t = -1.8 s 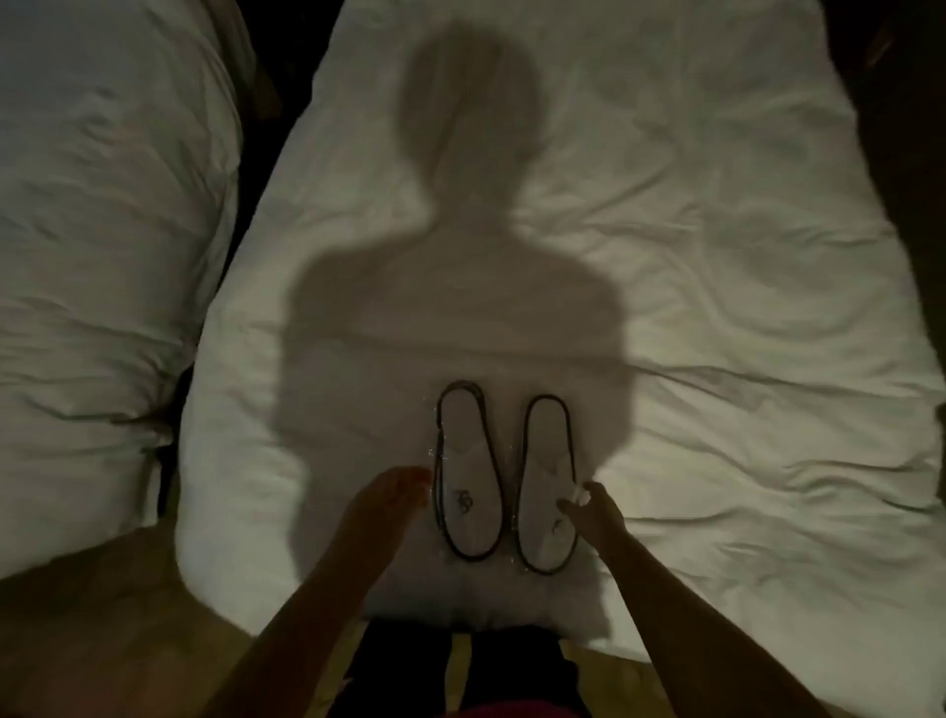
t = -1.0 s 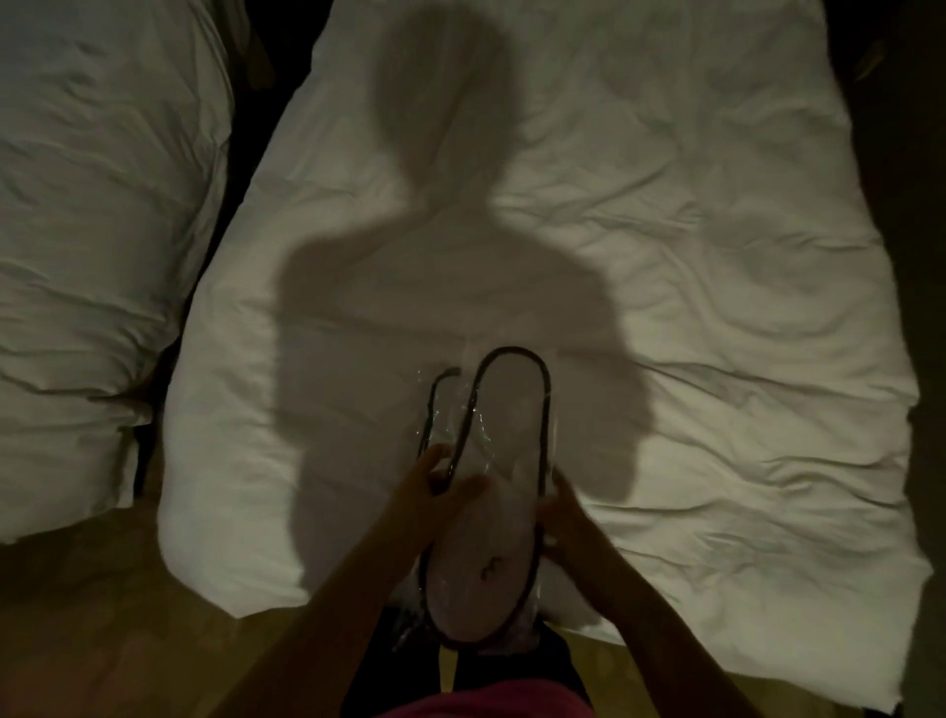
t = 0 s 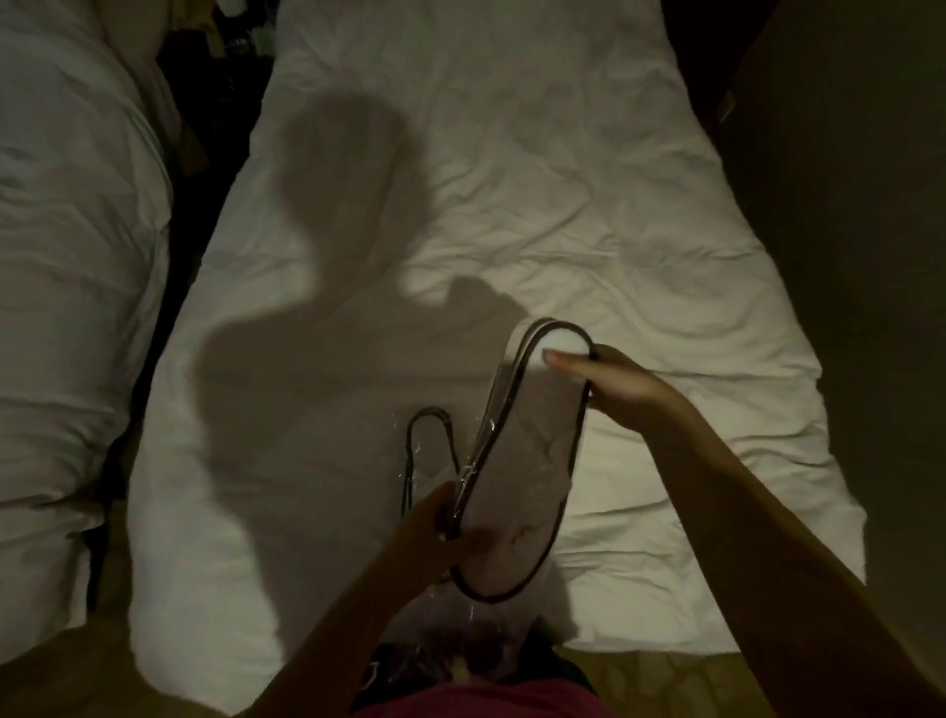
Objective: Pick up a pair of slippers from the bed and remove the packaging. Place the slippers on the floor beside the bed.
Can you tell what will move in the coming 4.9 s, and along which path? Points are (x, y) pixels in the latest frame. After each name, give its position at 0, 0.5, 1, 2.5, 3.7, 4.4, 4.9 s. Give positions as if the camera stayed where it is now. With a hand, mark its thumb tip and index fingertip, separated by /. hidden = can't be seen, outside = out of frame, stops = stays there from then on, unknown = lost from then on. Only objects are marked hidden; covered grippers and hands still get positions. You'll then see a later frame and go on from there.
white slipper with dark trim: (525, 462) (739, 399) outside outside outside (746, 519) (717, 522)
white slipper with dark trim: (503, 400) (767, 301) hidden outside outside (766, 525) (739, 524)
clear plastic slipper bag: (455, 614) (445, 543) hidden (636, 525) stops
left hand: (489, 543)/(483, 502) (462, 498)/(471, 508) (573, 469)/(546, 446) outside outside (725, 525)/(707, 522) (695, 532)/(674, 525)
right hand: (542, 355)/(534, 360) (833, 299)/(835, 290) outside outside outside (773, 528)/(772, 521) (746, 530)/(753, 520)

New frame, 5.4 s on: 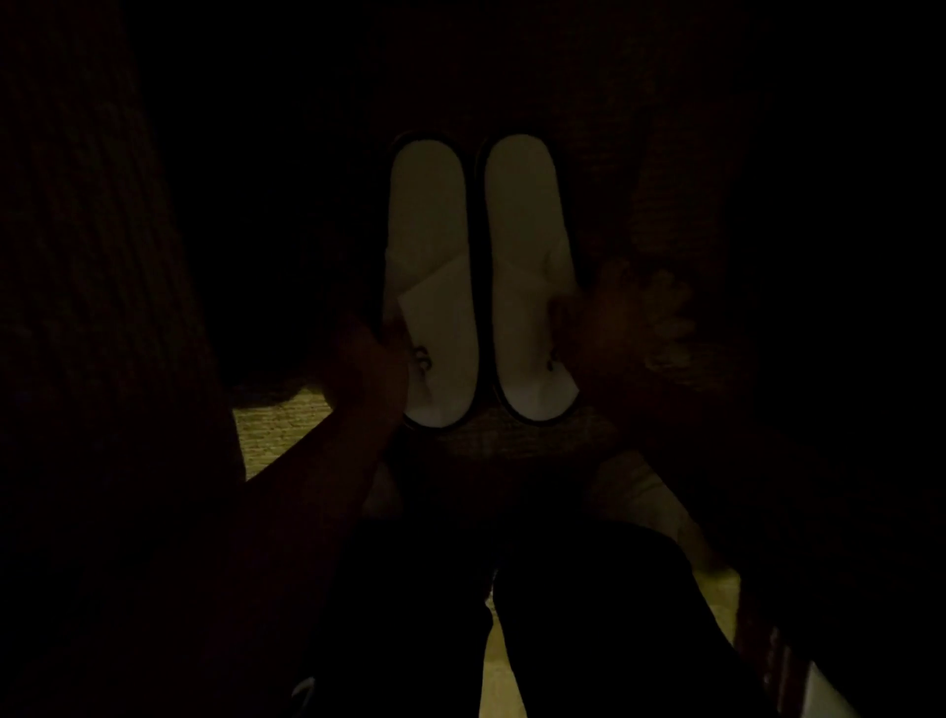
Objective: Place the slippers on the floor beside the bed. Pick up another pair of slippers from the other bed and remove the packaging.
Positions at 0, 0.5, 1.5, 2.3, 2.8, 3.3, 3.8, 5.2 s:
white slipper with dark trim: (433, 281) (452, 341) hidden hidden hidden hidden hidden hidden
white slipper with dark trim: (531, 277) (684, 143) hidden hidden hidden hidden hidden hidden

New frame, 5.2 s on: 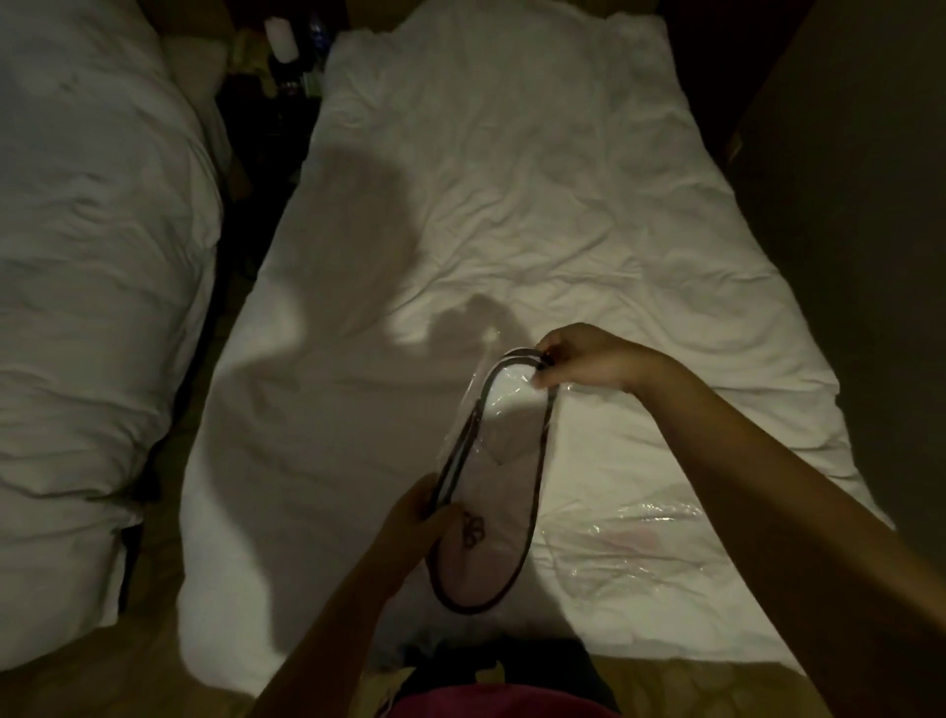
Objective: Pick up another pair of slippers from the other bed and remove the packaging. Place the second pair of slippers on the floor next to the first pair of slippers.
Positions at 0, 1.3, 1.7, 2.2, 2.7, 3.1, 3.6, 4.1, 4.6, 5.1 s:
white slipper with dark trim and logo: (495, 483) (688, 351) (601, 421) (531, 421) (555, 426) (508, 453) (429, 546) outside outside outside
white slipper with dark trim and logo: hidden hidden hidden hidden (610, 382) (651, 435) (489, 453) outside outside (54, 526)
clear plastic slipper bag: (495, 477) (496, 487) (538, 447) (538, 447) (538, 447) (538, 447) (538, 447) (538, 447) (538, 447) hidden
left hand: (458, 505)/(463, 487) (423, 543)/(431, 540) (443, 495)/(411, 515) (503, 431)/(515, 438) (547, 466)/(551, 433) (507, 488)/(491, 438) (403, 598)/(415, 552) outside outside outside
right hand: (531, 382)/(530, 372) (775, 291)/(780, 287) (653, 343)/(653, 347) (588, 402)/(585, 394) (641, 405)/(597, 404) (677, 482)/(703, 414) (495, 556)/(480, 524) outside outside (71, 538)/(70, 526)

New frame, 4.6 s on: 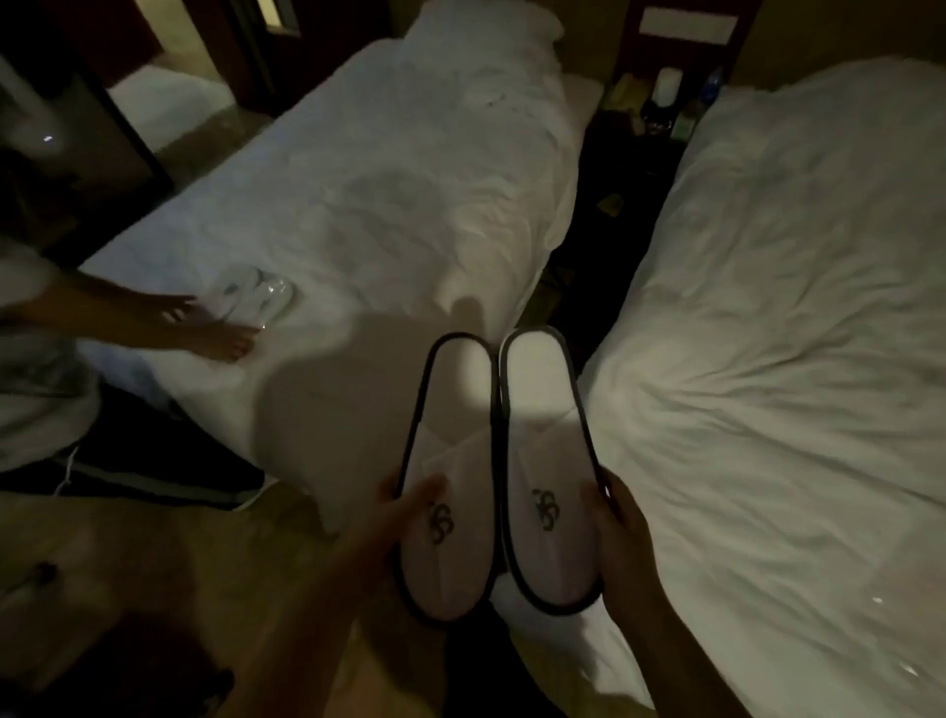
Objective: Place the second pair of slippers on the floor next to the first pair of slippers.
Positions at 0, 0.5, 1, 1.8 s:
white slipper with dark trim and logo: (449, 478) (455, 429) (463, 497) (494, 506)
white slipper with dark trim and logo: (548, 471) (512, 451) (499, 512) (524, 526)
left hand: (446, 475)/(445, 463) (451, 430)/(453, 428) (458, 497)/(458, 495) (489, 509)/(477, 498)
right hand: (585, 480)/(583, 461) (529, 467)/(526, 456) (510, 521)/(521, 521) (522, 536)/(542, 539)

